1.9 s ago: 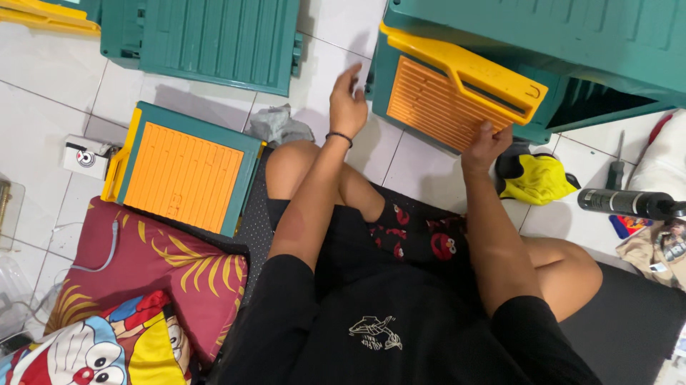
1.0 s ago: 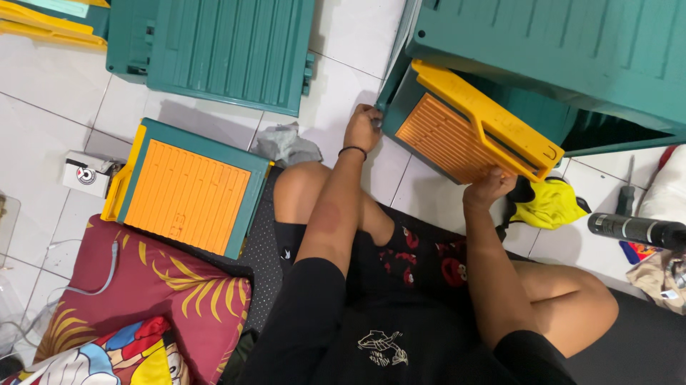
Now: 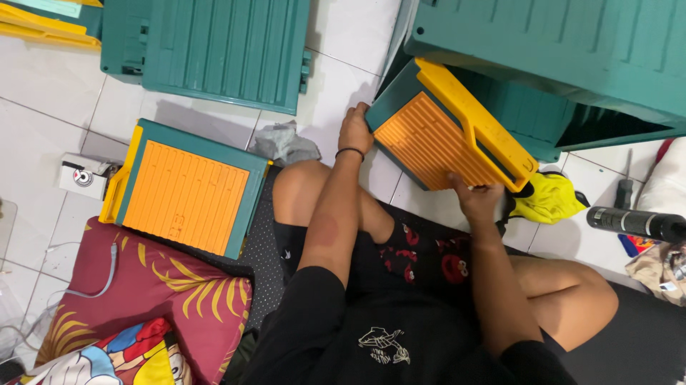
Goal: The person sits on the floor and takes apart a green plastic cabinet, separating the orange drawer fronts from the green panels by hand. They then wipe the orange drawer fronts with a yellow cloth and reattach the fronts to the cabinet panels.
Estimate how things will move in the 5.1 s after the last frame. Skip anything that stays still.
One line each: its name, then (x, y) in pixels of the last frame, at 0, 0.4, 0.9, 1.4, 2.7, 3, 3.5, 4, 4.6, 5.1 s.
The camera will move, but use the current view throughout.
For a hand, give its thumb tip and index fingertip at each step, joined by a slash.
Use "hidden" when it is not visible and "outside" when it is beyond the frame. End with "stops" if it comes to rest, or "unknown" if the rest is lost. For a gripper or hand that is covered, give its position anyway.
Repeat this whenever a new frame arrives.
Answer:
orange and green door panel with yellow handle: (445, 133) (435, 183) (457, 127) (466, 117) (467, 109) (469, 109) (466, 107) (465, 108) (464, 108) (469, 99)
green plastic cabinet: (552, 64) (552, 64) (552, 64) (552, 64) (552, 64) (552, 64) (552, 64) (593, 55) (578, 82) (581, 89)
left hand: (370, 123)/(372, 103) (375, 107)/(381, 97) (386, 113)/(383, 86) (420, 72)/(399, 34) (431, 52)/(409, 10) (438, 49)/(411, 7) (440, 49)/(411, 4) (420, 76)/(454, 11) (414, 74)/(436, 14) (427, 64)/(437, 6)
right hand: (453, 171)/(463, 163) (471, 203)/(476, 185) (475, 164)/(483, 149) (476, 149)/(486, 130) (490, 63)/(463, 8) (489, 66)/(461, 9) (490, 62)/(460, 12) (537, 104)/(578, 32) (504, 130)/(558, 67) (541, 110)/(566, 63)

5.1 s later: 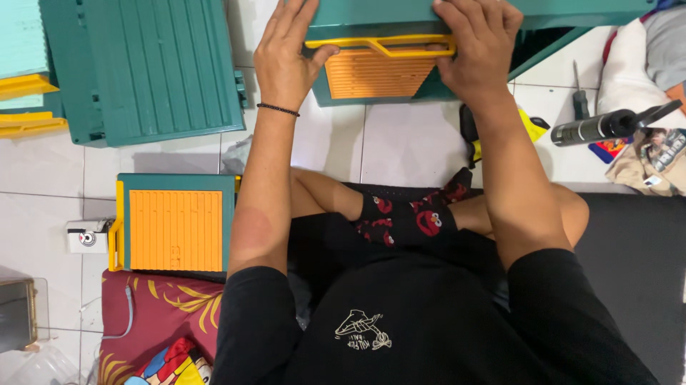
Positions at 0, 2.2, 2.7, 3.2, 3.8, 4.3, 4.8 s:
orange and green door panel with yellow handle and scribble: (174, 227) (174, 227) (173, 226) (170, 220) (134, 138) (189, 131) (278, 120)
green plastic cabinet: (472, 27) (453, 11) (453, 11) (453, 11) (453, 11) (453, 9) hidden
yellow and grey cloth: (523, 126) (523, 126) (523, 126) (501, 125) (502, 126) (498, 150) (498, 150)
left hand: (334, 49)/outside outside (189, 242)/(177, 264) (196, 230)/(194, 233) (187, 215)/(176, 196) (227, 194)/(222, 180) (277, 170)/(281, 155)
right hand: (449, 57)/(444, 8) outside (488, 83)/(482, 85) (465, 129)/(490, 114) (457, 132)/(488, 109) (467, 17)/outside unknown

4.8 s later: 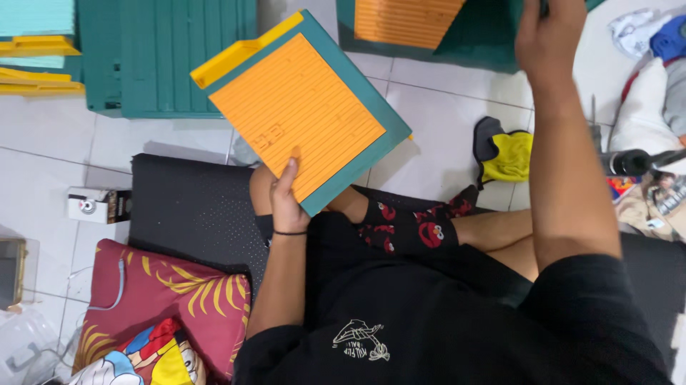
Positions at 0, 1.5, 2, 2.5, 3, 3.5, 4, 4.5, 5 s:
orange and green door panel with yellow handle and scribble: (300, 112) (309, 31) (310, 36) (323, 46) (350, 80) (363, 85) (338, 77) (316, 76) (332, 112)
black spray bottle: (628, 163) (426, 176) (428, 176) (462, 154) (474, 112) (447, 108) (490, 163) (474, 150) (506, 117)
left hand: (292, 161)/(297, 148) (303, 95)/(301, 76) (301, 98)/(302, 74) (300, 114)/(306, 93) (322, 130)/(327, 116) (336, 130)/(341, 121) (309, 125)/(317, 109) (290, 127)/(305, 109) (309, 140)/(321, 131)

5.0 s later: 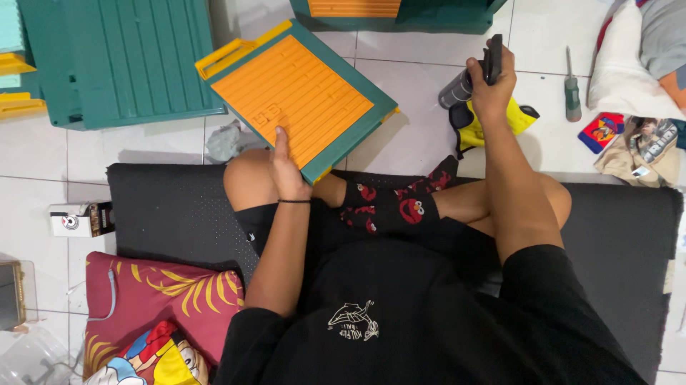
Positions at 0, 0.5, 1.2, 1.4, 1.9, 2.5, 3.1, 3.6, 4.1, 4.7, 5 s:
orange and green door panel with yellow handle and scribble: (295, 98) (305, 99) (304, 96) (309, 100) (305, 106) (309, 107) (305, 112) (315, 98) (333, 100) (336, 92) (337, 94)
yellow and grey cloth: (491, 122) (491, 120) (491, 147) (428, 146) (454, 136) (408, 150) (428, 155) (421, 157) (409, 119) (402, 124) (407, 117)
left hand: (277, 130)/(291, 119) (282, 124)/(294, 112) (301, 124)/(305, 116) (308, 126)/(310, 122) (303, 128)/(307, 124) (308, 129)/(309, 127) (306, 127)/(305, 127) (317, 124)/(298, 118) (339, 132)/(310, 126) (362, 103)/(349, 71) (364, 107)/(354, 78)
right hand: (463, 50)/(487, 26) (466, 136)/(494, 101) (530, 130)/(513, 112) (475, 126)/(431, 123) (470, 113)/(453, 99) (452, 134)/(421, 131) (456, 141)/(469, 120) (455, 143)/(459, 140) (453, 118)/(458, 118) (403, 106)/(409, 96) (386, 136)/(383, 108)

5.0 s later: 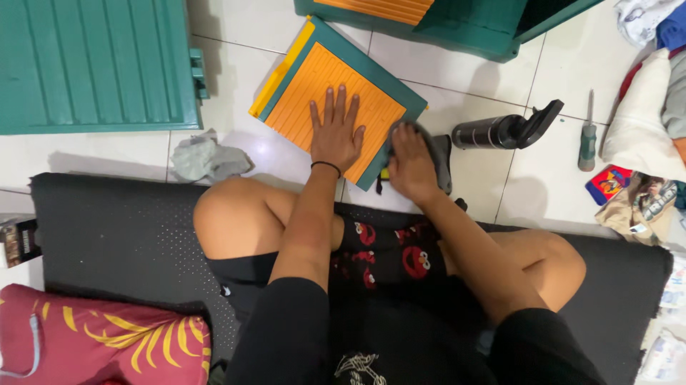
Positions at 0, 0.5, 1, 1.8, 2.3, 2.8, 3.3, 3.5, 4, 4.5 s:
yellow and grey cloth: (423, 155) (429, 133) (422, 132) (409, 163) (409, 160) (415, 154) (419, 146) (408, 155) (419, 142) (423, 134)
right hand: (389, 161)/(388, 129) (409, 156)/(403, 119) (413, 142)/(399, 110) (382, 201)/(363, 183) (380, 191)/(362, 170) (383, 184)/(370, 164) (390, 172)/(379, 152) (372, 197)/(360, 182) (389, 170)/(377, 150) (397, 152)/(394, 136)

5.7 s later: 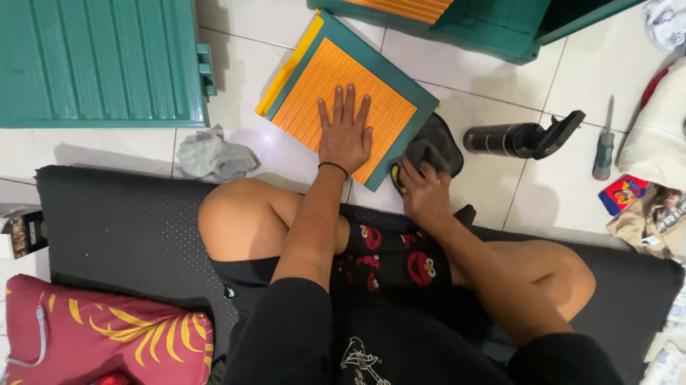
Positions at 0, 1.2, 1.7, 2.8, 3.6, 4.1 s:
yellow and grey cloth: (431, 152) (426, 156) (421, 159) (436, 127) (438, 107) (450, 113)
right hand: (411, 180)/(405, 157) (392, 148)/(394, 147) (374, 182)/(376, 180) (399, 126)/(417, 92) (390, 100)/(399, 68) (424, 132)/(425, 103)

